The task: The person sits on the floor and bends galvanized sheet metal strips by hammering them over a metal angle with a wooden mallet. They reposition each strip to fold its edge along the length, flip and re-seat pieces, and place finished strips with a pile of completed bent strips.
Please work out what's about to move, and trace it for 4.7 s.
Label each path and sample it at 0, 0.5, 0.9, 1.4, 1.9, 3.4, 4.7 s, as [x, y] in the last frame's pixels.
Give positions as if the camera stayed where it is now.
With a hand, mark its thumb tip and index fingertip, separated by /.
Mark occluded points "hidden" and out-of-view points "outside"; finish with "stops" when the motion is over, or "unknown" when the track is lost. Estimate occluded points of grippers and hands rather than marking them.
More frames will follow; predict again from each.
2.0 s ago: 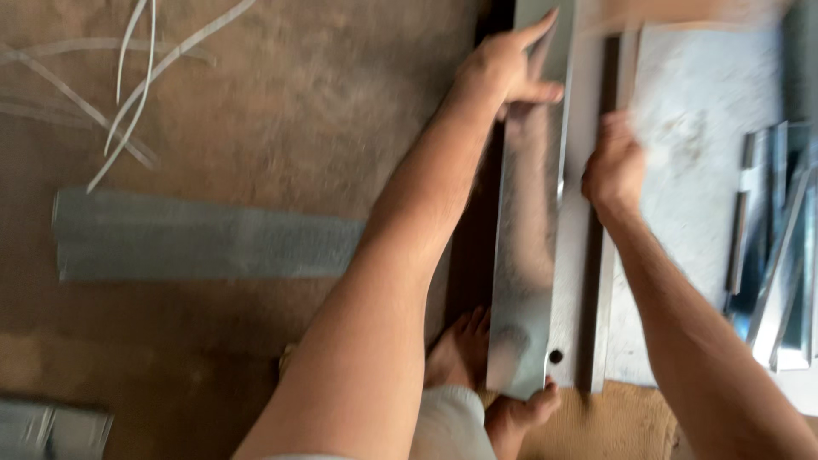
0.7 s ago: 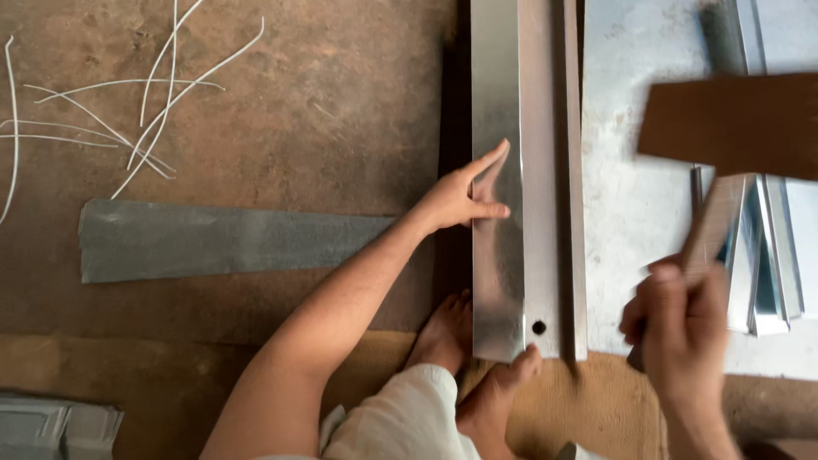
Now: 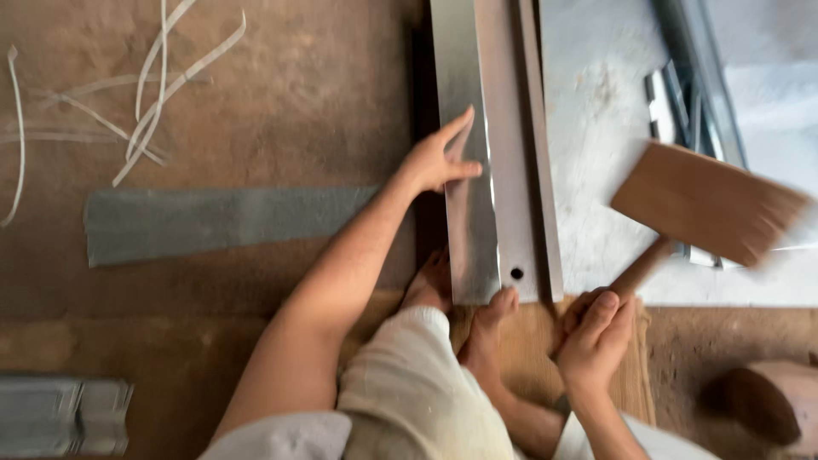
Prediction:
wooden mallet: [690, 220] [670, 182] [623, 157] [689, 217] [635, 137] [717, 132] [552, 173]
long galvanized sheet metal strip: [465, 134] [465, 142] [466, 153] [469, 154] [468, 149] [464, 87] [470, 110]
left hand: [479, 171]/[470, 106] [480, 178]/[468, 107] [482, 178]/[466, 109] [487, 171]/[472, 99] [491, 177]/[470, 102] [490, 190]/[474, 117] [491, 191]/[469, 117]
right hand: [592, 288]/[578, 308] [607, 260]/[579, 283] [588, 218]/[568, 235] [650, 220]/[612, 249] [598, 211]/[577, 245] [630, 218]/[602, 246] [601, 223]/[579, 259]

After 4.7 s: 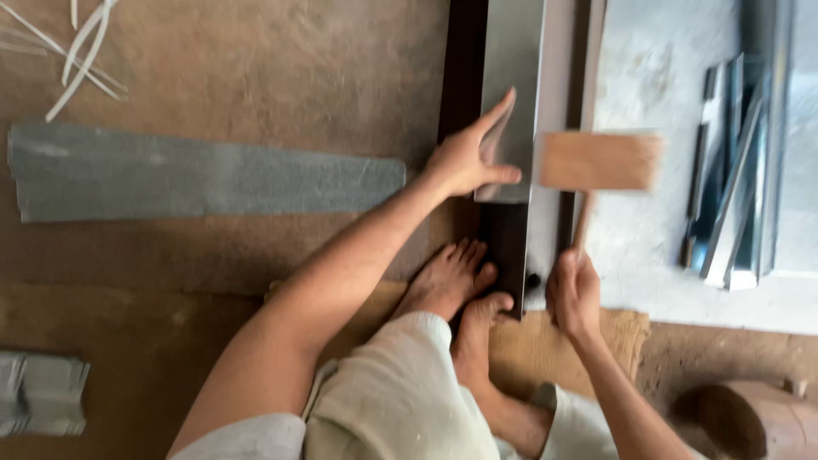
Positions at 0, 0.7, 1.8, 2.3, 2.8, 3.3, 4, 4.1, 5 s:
wooden mallet: [593, 175] [809, 95] [581, 199] [720, 214] [643, 239] outside [615, 150] [628, 88] outside
long galvanized sheet metal strip: [511, 83] [510, 75] [502, 85] [503, 106] [506, 51] [497, 105] [503, 118] [505, 121] [509, 132]
left hand: [517, 182]/[508, 92] [515, 176]/[485, 169] [498, 199]/[477, 152] [502, 197]/[485, 152] [498, 197]/[476, 152] [490, 284]/[472, 277] [516, 20]/[507, 32] [517, 22]/[511, 36] [519, 30]/[511, 40]
right hand: [637, 241]/[604, 274] [674, 158]/[642, 171] [612, 281]/[591, 306] [616, 271]/[595, 289] [598, 326]/[584, 348] outside/[790, 402] [573, 253]/[578, 264] [591, 209]/[593, 220] outside/[629, 9]

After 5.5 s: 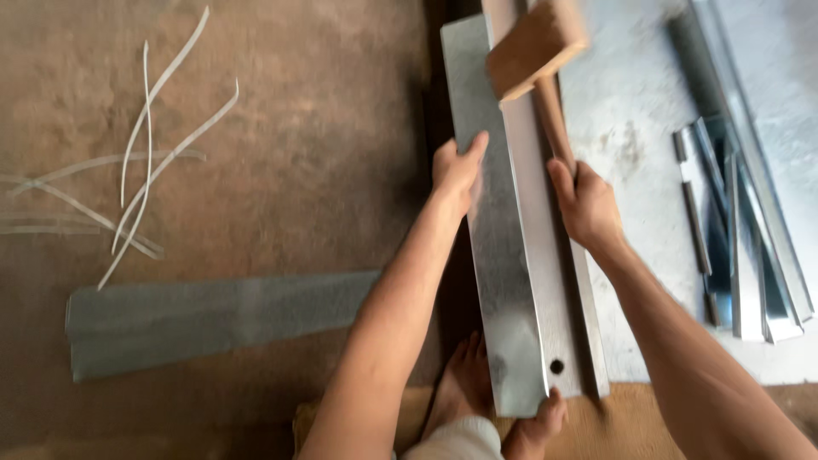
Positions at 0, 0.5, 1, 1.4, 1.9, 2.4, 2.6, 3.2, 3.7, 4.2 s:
wooden mallet: [541, 66] [660, 112] [727, 133] [575, 195] [710, 310] [723, 344] [682, 308] [706, 193] [637, 96] [581, 273]
left hand: [488, 133]/[484, 137] [485, 134]/[478, 142] [483, 129]/[475, 138] [485, 126]/[477, 136] [483, 130]/[472, 141] [483, 122]/[468, 130] [486, 122]/[469, 130] [487, 119]/[470, 128] [487, 124]/[472, 135] [521, 364]/[496, 340]
right hand: [577, 147]/[576, 178] [613, 220]/[598, 249] [620, 242]/[605, 275] [617, 296]/[605, 317] [637, 393]/[617, 419] [642, 440]/[624, 459] [637, 420]/[615, 446] [625, 301]/[608, 330] [605, 215]/[589, 251] [585, 378]/[587, 397]

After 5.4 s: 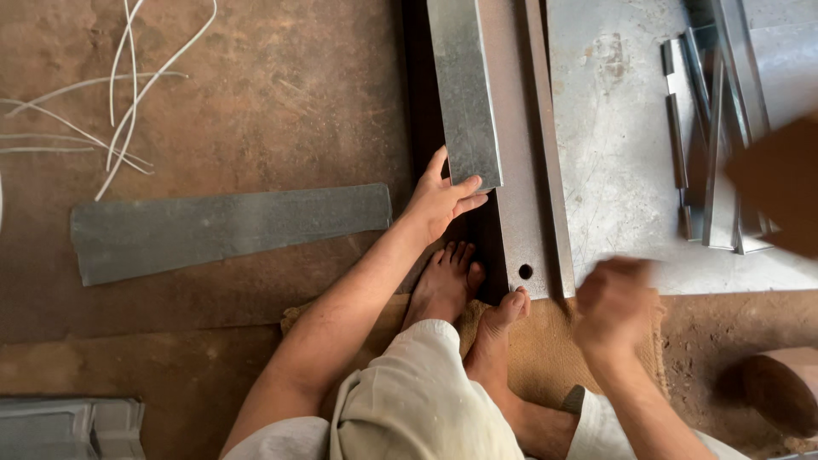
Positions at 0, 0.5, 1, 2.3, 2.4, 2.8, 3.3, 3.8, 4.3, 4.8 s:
wooden mallet: [773, 192] [575, 103] [767, 183] [625, 147] [583, 152] [549, 18] outside outside outside [780, 70]
long galvanized sheet metal strip: [463, 89] [457, 54] [458, 92] [473, 130] [474, 130] [484, 141] [490, 137] [491, 137] [490, 148] [485, 138]
left hand: [475, 180]/[453, 145] [472, 177]/[457, 143] [469, 176]/[457, 146] [466, 39]/[457, 66] [461, 1]/[457, 26] outside/[460, 19] outside/[461, 20] outside/[456, 21] outside/[450, 12] [467, 37]/outside
right hand: [641, 268]/[625, 272] [584, 219]/[581, 239] [612, 258]/[586, 280] [571, 251]/[571, 264] [562, 252]/[563, 262] [551, 131]/[558, 154] outside [619, 46]/[593, 86] outside/[548, 15] [694, 83]/[651, 96]

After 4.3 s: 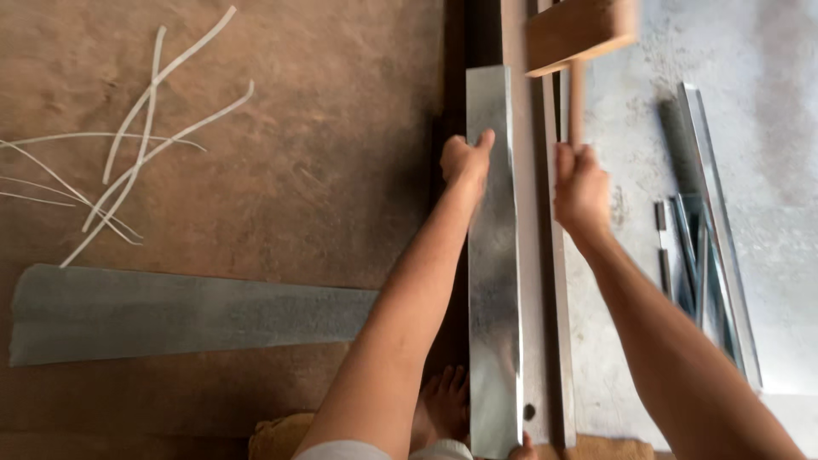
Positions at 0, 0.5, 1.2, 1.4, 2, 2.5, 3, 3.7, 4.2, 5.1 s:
wooden mallet: [578, 45] [810, 319] [778, 426] [710, 390] [710, 278] [584, 173] [692, 172] [747, 352] [675, 166] [673, 36]
left hand: [496, 129]/[472, 135] [488, 164]/[488, 97] [496, 161]/[490, 96] [494, 169]/[487, 110] [498, 163]/[490, 95] [498, 162]/[491, 94] [502, 162]/[488, 98] [503, 182]/[494, 114] [502, 184]/[493, 112] [506, 185]/[499, 107]
right hand: [565, 146]/[569, 170] [730, 304]/[682, 295] [624, 453]/[610, 455] outside [643, 389]/[611, 408] [589, 269]/[582, 298] [631, 194]/[609, 217] [706, 338]/[657, 347] [620, 270]/[595, 295] [612, 141]/[592, 166]

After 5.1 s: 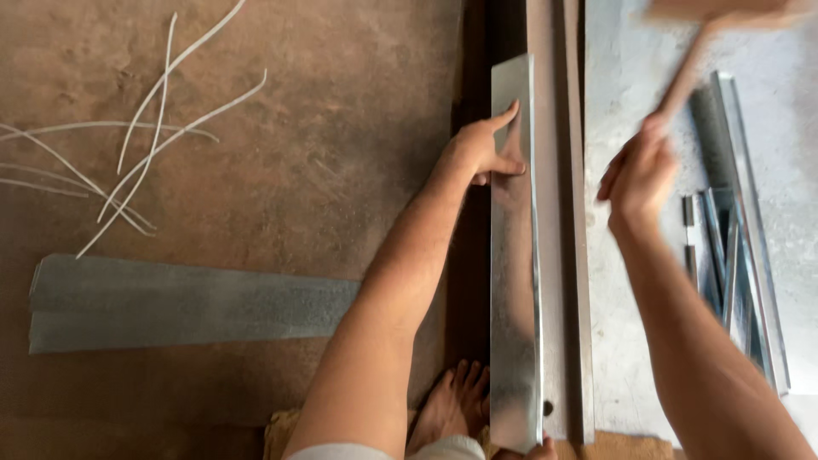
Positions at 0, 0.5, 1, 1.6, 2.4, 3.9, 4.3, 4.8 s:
wooden mallet: [709, 19] [588, 226] outside [807, 239] [667, 286] [779, 414] outside [743, 255]
long galvanized sheet metal strip: [514, 253] [514, 246] [507, 152] [504, 150] [503, 153] [502, 223] [501, 245] [503, 238]
left hand: [524, 176]/[517, 95] [517, 349]/[507, 257] [510, 248]/[500, 157] [505, 242]/[498, 154] [508, 252]/[499, 162] [507, 282]/[494, 204] [506, 250]/[484, 175] [512, 225]/[500, 148]
right hand: [638, 132]/[615, 158] [579, 310]/[580, 325] outside/[763, 308] [666, 338]/[638, 350] [640, 385]/[613, 413] [647, 455]/outside outside [652, 329]/[610, 335]

